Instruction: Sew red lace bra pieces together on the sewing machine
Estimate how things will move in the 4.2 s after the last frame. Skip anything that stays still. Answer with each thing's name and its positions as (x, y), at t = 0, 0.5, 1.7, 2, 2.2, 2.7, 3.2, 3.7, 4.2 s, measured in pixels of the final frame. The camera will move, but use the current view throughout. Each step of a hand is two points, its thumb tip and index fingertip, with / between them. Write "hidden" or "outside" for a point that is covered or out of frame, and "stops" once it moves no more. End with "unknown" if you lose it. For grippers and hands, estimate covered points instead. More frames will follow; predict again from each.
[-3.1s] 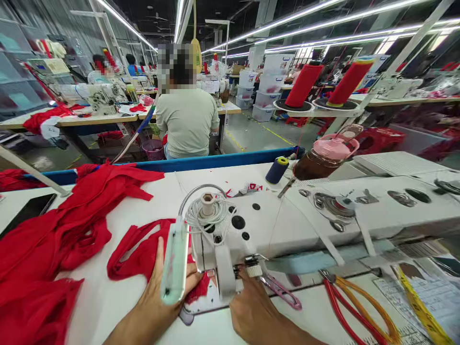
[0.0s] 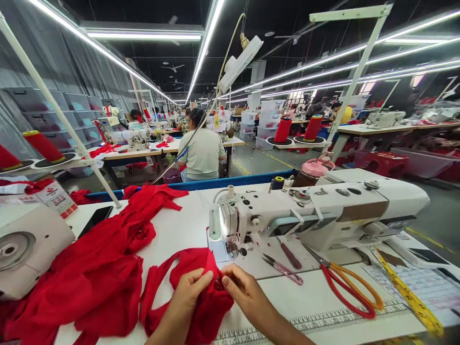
red lace bra: (193, 289) (196, 286) (198, 287) (199, 293) (197, 291) (197, 284) (192, 267) stops
left hand: (215, 269)/(215, 285) (218, 269)/(218, 282) (219, 269)/(220, 287) (215, 260)/(217, 263) (219, 262)/(213, 270) (228, 258)/(220, 258) (227, 275)/(227, 265) (227, 283)/(224, 266) (227, 284)/(223, 266)
right hand: (222, 272)/(220, 280) (222, 267)/(225, 279) (224, 267)/(226, 279) (217, 273)/(223, 280) (216, 270)/(220, 277) (225, 273)/(229, 276) (235, 272)/(230, 273) (244, 268)/(236, 269) (240, 263)/(232, 264)

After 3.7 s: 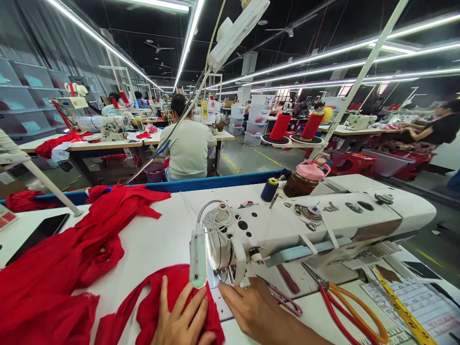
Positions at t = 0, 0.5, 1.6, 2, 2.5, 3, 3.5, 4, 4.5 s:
red lace bra: (162, 305) (162, 305) (166, 297) (167, 296) (167, 297) (165, 297) (164, 294) (164, 291) (167, 281)
left hand: (213, 326)/(208, 299) (211, 326)/(208, 299) (213, 304)/(220, 284) (217, 306)/(221, 285) (211, 312)/(217, 286) (210, 301)/(218, 290) (207, 297)/(217, 283) unknown
right hand: (234, 296)/(224, 299) (229, 291)/(219, 292) (234, 307)/(217, 301) (237, 307)/(218, 298) (237, 309)/(216, 290) (239, 311)/(216, 292) (237, 308)/(217, 287) (237, 313)/(218, 291) (239, 304)/(218, 282)

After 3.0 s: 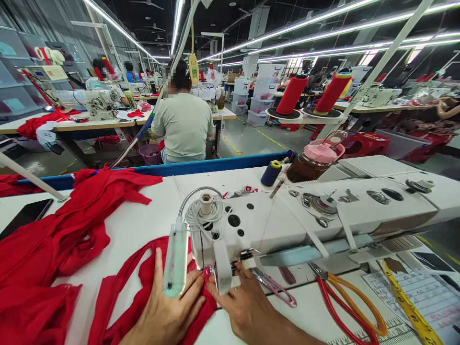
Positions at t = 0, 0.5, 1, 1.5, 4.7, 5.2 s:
red lace bra: (149, 287) (148, 286) (149, 282) (151, 272) hidden hidden
right hand: (229, 301)/(206, 281) (227, 299)/(207, 277) (227, 302)/(208, 280) (229, 294)/(208, 272) unknown

